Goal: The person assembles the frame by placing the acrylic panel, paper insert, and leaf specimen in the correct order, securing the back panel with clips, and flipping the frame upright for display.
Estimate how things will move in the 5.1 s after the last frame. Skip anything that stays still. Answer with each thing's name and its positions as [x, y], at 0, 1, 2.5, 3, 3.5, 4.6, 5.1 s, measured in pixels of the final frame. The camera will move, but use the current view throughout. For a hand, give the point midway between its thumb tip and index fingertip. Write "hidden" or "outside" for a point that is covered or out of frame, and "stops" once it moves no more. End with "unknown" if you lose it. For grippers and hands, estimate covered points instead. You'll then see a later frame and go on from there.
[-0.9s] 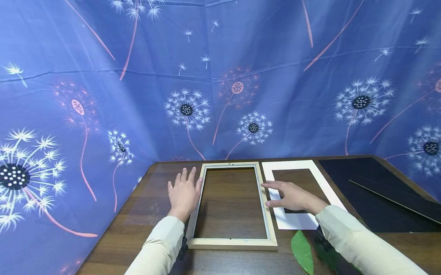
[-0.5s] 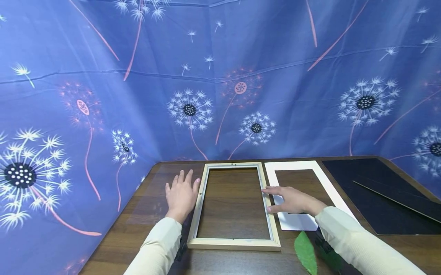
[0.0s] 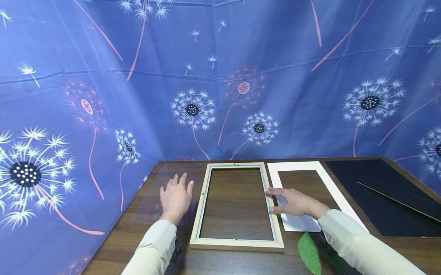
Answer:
clear acrylic panel: [160, 194] [160, 194] [160, 194] [165, 193] [165, 191] [172, 176] [186, 164]
left hand: [192, 179] [167, 187] [149, 206] [149, 210] [141, 199] [142, 177] [158, 167]

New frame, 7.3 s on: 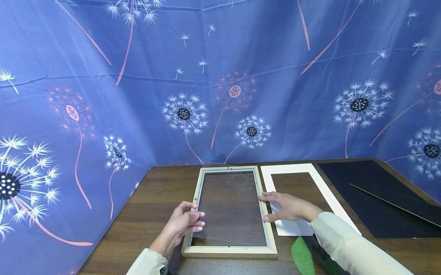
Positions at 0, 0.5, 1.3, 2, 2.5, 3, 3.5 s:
left hand: [201, 214] [202, 216] [201, 220] [199, 222] [198, 220] [199, 222] [200, 227]

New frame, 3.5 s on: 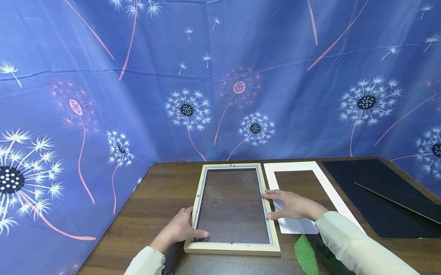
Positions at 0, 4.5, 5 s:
white paper mat insert: [305, 193] hidden [311, 183]

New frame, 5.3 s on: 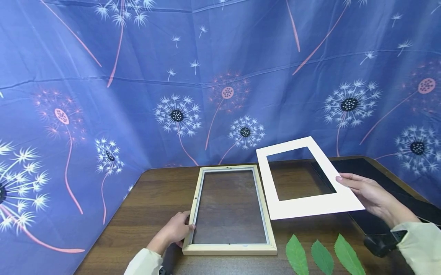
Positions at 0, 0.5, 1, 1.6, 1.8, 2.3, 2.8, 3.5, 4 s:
white paper mat insert: [301, 175] [280, 179] [257, 186] [244, 191] [243, 191] [237, 193] [235, 195] [237, 198] [237, 199]
light wooden picture frame: [229, 205] [233, 205] [236, 204] stops
left hand: [197, 221] [201, 221] [204, 220] stops
right hand: [343, 179] [317, 182] [294, 188] [278, 193] [275, 193] [269, 195] [270, 199] [269, 203] [272, 203]

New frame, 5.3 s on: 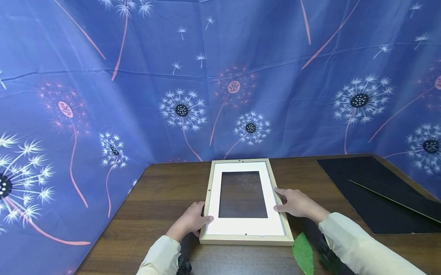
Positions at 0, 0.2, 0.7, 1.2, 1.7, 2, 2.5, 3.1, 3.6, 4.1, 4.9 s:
right hand: [281, 200] [281, 201] [279, 202] [283, 199] [297, 200] [304, 202] [317, 219] [321, 249] [320, 272] outside outside

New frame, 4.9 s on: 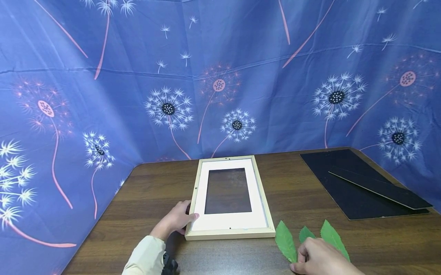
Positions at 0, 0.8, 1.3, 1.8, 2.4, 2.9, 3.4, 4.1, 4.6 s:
green leaf: [285, 241] [287, 208] [271, 195] [254, 186] [234, 181] [221, 184] [216, 187] stops
right hand: [302, 272] [308, 233] [291, 217] [273, 205] [251, 197] [238, 197] [233, 199] stops

